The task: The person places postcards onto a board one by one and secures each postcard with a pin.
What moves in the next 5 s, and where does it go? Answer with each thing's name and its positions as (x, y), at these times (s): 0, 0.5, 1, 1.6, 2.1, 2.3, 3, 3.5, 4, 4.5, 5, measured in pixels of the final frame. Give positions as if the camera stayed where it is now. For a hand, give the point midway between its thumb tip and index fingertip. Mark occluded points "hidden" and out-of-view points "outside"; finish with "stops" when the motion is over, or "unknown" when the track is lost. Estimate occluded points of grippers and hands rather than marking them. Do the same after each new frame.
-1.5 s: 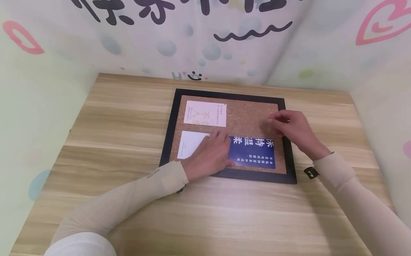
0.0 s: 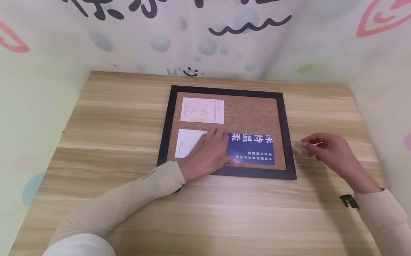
small push pin: (314, 171) (314, 171) (314, 171) (311, 169) (311, 170) (312, 170) (313, 165) (310, 156) (299, 150) (287, 147) (281, 144)
right hand: (300, 144) (306, 156) (309, 162) (314, 168) (313, 169) (313, 170) (312, 167) (310, 158) (301, 150) (289, 148) (281, 145)

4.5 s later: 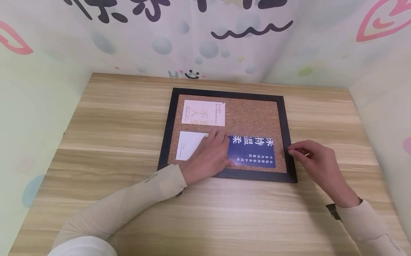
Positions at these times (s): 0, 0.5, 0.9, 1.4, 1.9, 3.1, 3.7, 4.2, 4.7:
small push pin: (288, 150) (282, 146) (275, 143) (273, 140) (271, 139) stops
right hand: (290, 151) (282, 147) (277, 145) (275, 141) (272, 140) stops

